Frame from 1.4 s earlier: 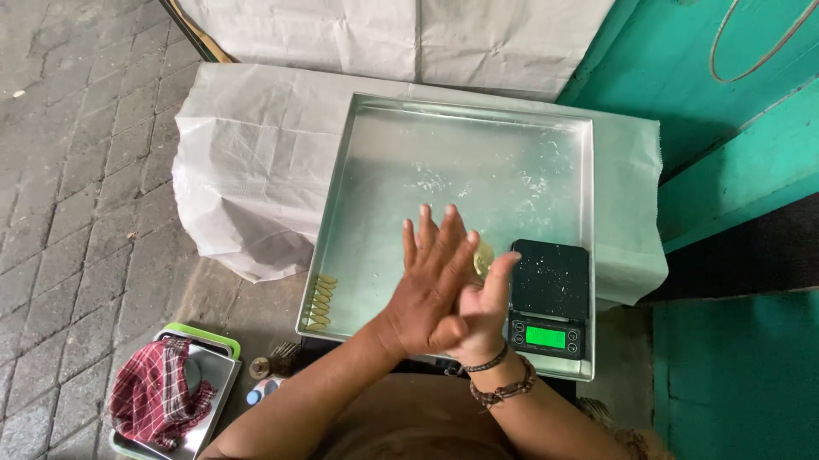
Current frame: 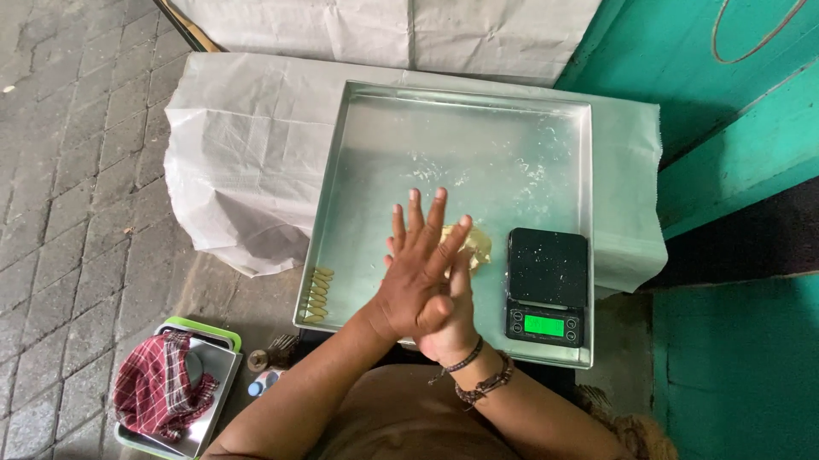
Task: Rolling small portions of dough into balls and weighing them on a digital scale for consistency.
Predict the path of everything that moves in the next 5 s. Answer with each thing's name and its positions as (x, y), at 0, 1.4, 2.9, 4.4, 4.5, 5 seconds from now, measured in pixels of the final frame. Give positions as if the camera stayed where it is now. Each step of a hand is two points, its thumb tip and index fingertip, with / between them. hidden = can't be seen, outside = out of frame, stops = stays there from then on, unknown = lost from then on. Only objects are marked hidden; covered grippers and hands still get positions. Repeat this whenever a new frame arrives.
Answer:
left hand: (453, 324)/(469, 223) (469, 351)/(491, 245) (477, 363)/(502, 250) (477, 364)/(501, 253) (470, 352)/(493, 240) (463, 317)/(467, 219)
right hand: (485, 263)/(423, 217) (494, 239)/(434, 204) (511, 237)/(438, 203) stops

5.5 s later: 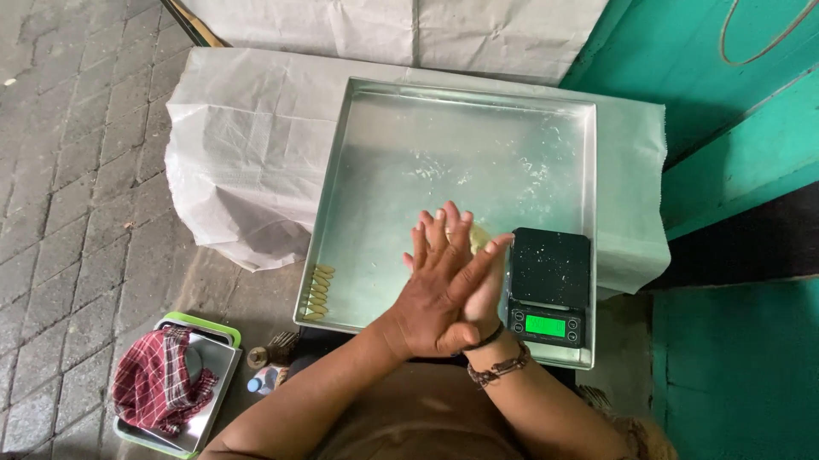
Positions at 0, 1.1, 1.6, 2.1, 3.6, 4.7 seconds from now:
left hand: (475, 346)/(492, 240) (468, 331)/(480, 227) (477, 352)/(501, 242) (461, 320)/(479, 219) (465, 322)/(485, 222) (472, 341)/(491, 234)
right hand: (510, 237)/(446, 205) (501, 231)/(436, 204) (499, 231)/(428, 203) (506, 234)/(433, 199) (486, 244)/(423, 214) (501, 243)/(430, 210)

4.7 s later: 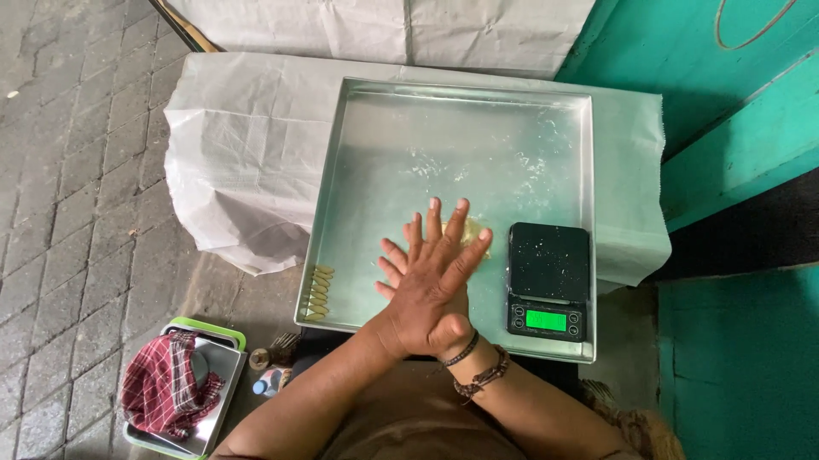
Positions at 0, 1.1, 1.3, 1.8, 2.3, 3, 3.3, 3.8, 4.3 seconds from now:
left hand: (467, 336)/(485, 229) (475, 356)/(496, 242) (455, 320)/(466, 217) (464, 332)/(478, 224) (473, 351)/(489, 236) (469, 334)/(484, 227) (459, 319)/(470, 215) (468, 333)/(485, 228) (466, 331)/(483, 225)
right hand: (497, 238)/(426, 208) (501, 232)/(436, 198) (495, 234)/(425, 199) (498, 227)/(437, 198) (513, 235)/(468, 213) (520, 250)/(475, 227) (521, 255)/(475, 231) (524, 261)/(477, 237) (530, 268)/(482, 242)

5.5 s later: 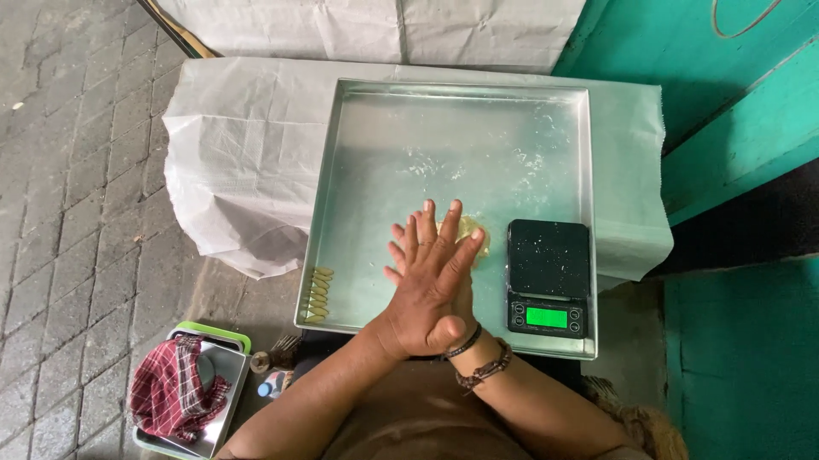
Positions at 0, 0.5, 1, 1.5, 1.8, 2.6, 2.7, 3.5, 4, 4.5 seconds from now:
left hand: (459, 336)/(477, 227) (448, 311)/(460, 211) (449, 314)/(460, 217) (467, 340)/(482, 234) (455, 313)/(463, 220) (457, 312)/(460, 222) (466, 323)/(471, 229) (462, 322)/(469, 226) (454, 318)/(465, 219) (450, 314)/(459, 217)

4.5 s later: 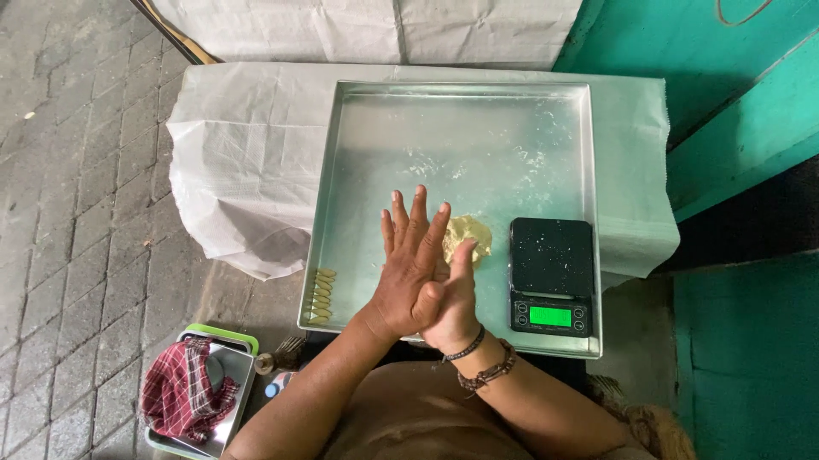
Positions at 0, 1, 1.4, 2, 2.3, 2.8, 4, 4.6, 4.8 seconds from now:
left hand: (445, 311)/(454, 214) (451, 326)/(463, 224) (454, 328)/(467, 225) (443, 313)/(454, 213) (447, 316)/(457, 216) (434, 293)/(438, 203) (420, 286)/(438, 196) (446, 336)/(469, 239) (411, 286)/(428, 203)
right hand: (478, 234)/(413, 202) (468, 234)/(410, 204) (481, 234)/(419, 203) (478, 232)/(415, 200) (490, 226)/(427, 193) (464, 240)/(404, 215) (471, 238)/(420, 203) (490, 233)/(440, 197) (464, 243)/(411, 213)

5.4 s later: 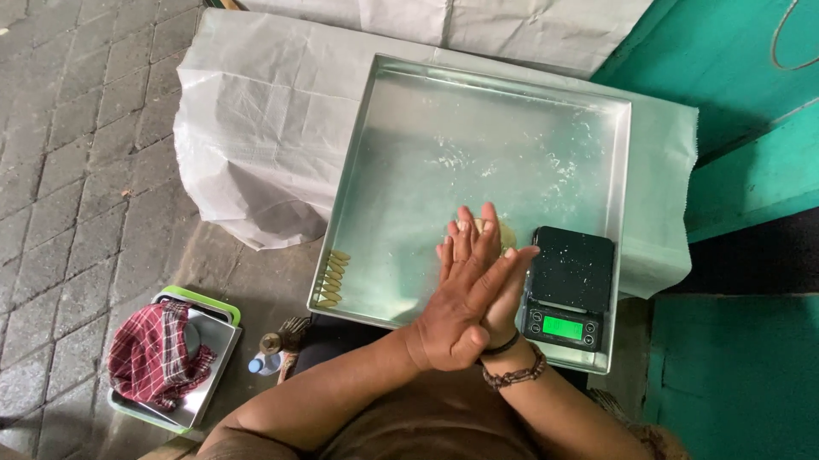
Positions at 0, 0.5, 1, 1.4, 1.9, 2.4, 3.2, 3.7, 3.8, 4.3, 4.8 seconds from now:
small tapered dough piece: hidden hidden hidden (409, 273) (373, 262) (344, 253) (348, 248) stops
left hand: (481, 338)/(510, 241) (444, 290)/(468, 207) (427, 271)/(444, 198) (386, 196)/(375, 156) (345, 195)/(343, 194) (344, 194)/(342, 201) stops
right hand: (527, 248)/(477, 205) (485, 250)/(447, 212) (477, 223)/(432, 195) (410, 247)/(397, 244) (363, 255)/(365, 251) (351, 249)/(344, 246) (485, 244)/(493, 243) (482, 244)/(494, 247) (483, 244)/(494, 245) (506, 251)/(498, 239) (506, 254)/(512, 266)

